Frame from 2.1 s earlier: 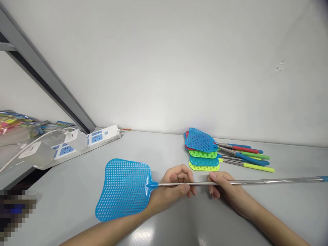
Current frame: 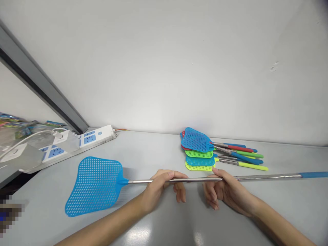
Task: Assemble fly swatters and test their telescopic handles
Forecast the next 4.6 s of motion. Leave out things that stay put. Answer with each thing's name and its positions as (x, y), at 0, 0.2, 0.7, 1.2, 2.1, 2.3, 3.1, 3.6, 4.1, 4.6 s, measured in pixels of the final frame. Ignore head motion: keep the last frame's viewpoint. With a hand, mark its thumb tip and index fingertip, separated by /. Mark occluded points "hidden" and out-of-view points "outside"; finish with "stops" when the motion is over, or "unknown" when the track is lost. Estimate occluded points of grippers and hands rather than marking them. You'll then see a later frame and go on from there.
extended blue telescopic fly swatter: (192, 180) (194, 180) (193, 181) (197, 190) (197, 183) (196, 182) (194, 173) (194, 175) (197, 179) (199, 183)
left hand: (175, 172)/(192, 178) (174, 172)/(192, 186) (174, 174)/(186, 195) (182, 182)/(189, 209) (186, 175)/(185, 198) (189, 176)/(184, 195) (177, 161)/(175, 172) (147, 149)/(156, 155) (158, 152)/(170, 158) (159, 156)/(173, 163)
right hand: (214, 168)/(217, 199) (213, 169)/(215, 200) (212, 168)/(211, 204) (209, 174)/(203, 217) (210, 170)/(208, 201) (210, 169)/(209, 198) (207, 171)/(208, 186) (207, 173)/(206, 193) (211, 178)/(206, 212) (214, 178)/(207, 218)

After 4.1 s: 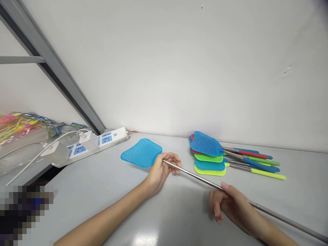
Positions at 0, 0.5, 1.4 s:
extended blue telescopic fly swatter: (207, 182) (209, 186) (218, 201)
left hand: (168, 153)/(179, 160) (169, 157)/(182, 165) (173, 176)/(195, 188)
right hand: (221, 182)/(217, 217) (225, 182)/(217, 223) (229, 190)/(215, 236)

